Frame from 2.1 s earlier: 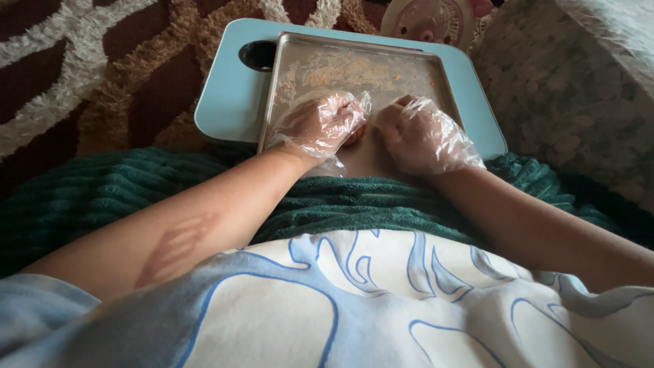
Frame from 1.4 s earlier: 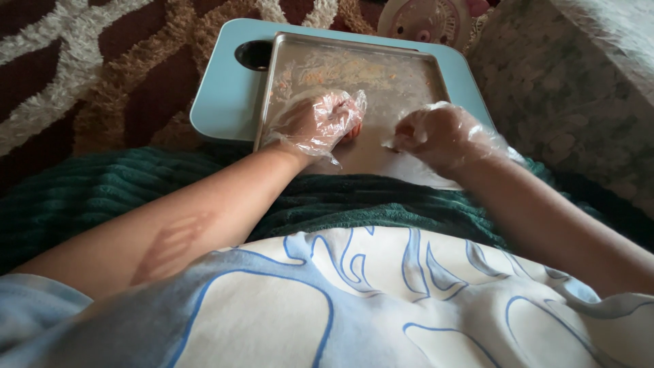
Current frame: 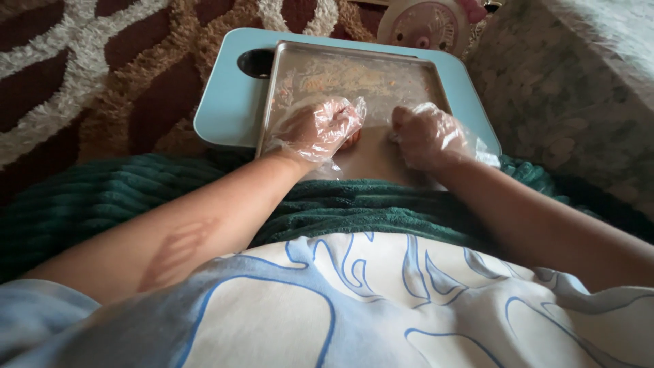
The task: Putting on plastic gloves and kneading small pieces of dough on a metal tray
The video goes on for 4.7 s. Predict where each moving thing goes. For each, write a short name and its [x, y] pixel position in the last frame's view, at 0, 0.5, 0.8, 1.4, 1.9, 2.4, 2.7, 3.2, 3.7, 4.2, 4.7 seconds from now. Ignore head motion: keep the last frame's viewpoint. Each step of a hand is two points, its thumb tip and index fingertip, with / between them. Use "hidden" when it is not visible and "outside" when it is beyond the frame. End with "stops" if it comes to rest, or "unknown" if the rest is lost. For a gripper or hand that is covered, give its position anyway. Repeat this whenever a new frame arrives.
small reddish dough piece: hidden [400, 133] [383, 151] [377, 147] [373, 138] [381, 130] [377, 131] [378, 135] [379, 139] stops
right hand: [398, 137]/[408, 138] [398, 143]/[387, 130] [392, 146]/[381, 147] [384, 140]/[391, 163] [364, 137]/[366, 148] [387, 138]/[384, 144] [375, 137]/[369, 128] [367, 140]/[365, 133] [379, 145]/[376, 139] [380, 145]/[385, 149] [381, 143]/[379, 142]

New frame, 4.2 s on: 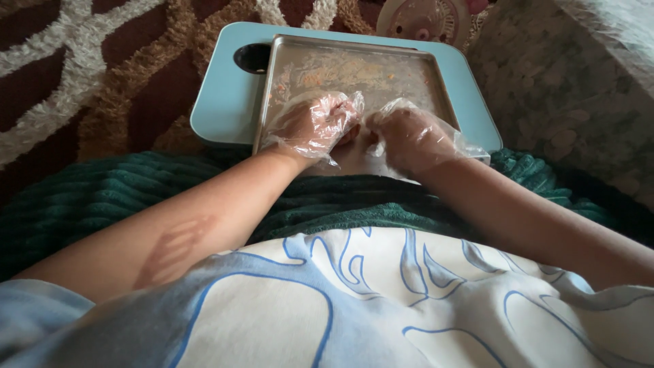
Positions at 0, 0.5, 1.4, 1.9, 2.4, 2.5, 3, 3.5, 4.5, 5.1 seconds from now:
right hand: [379, 139]/[384, 143] [381, 137]/[378, 136] [374, 129]/[384, 125] [374, 149]/[363, 137] [394, 153]/[388, 143] [384, 146]/[385, 142] [381, 142]/[382, 139] [386, 143]/[386, 147] [380, 136]/[386, 138] [382, 138]/[391, 140]

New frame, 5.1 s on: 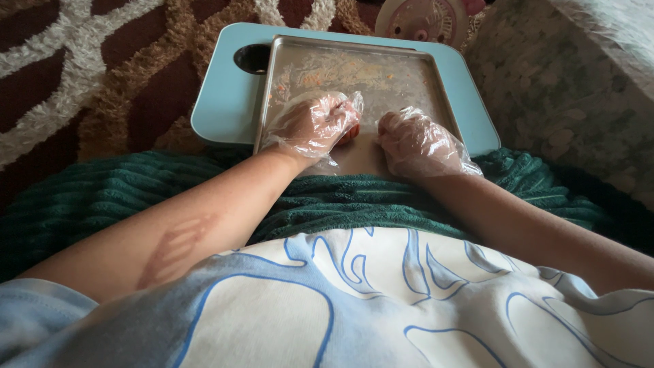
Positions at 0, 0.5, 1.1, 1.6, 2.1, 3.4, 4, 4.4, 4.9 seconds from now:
right hand: [380, 138]/[390, 140] [379, 140]/[392, 140] [378, 139]/[390, 138] [384, 144]/[391, 142] [379, 145]/[389, 140] [378, 147]/[388, 146] [380, 129]/[387, 144] [375, 137]/[383, 137] [380, 136]/[375, 131]

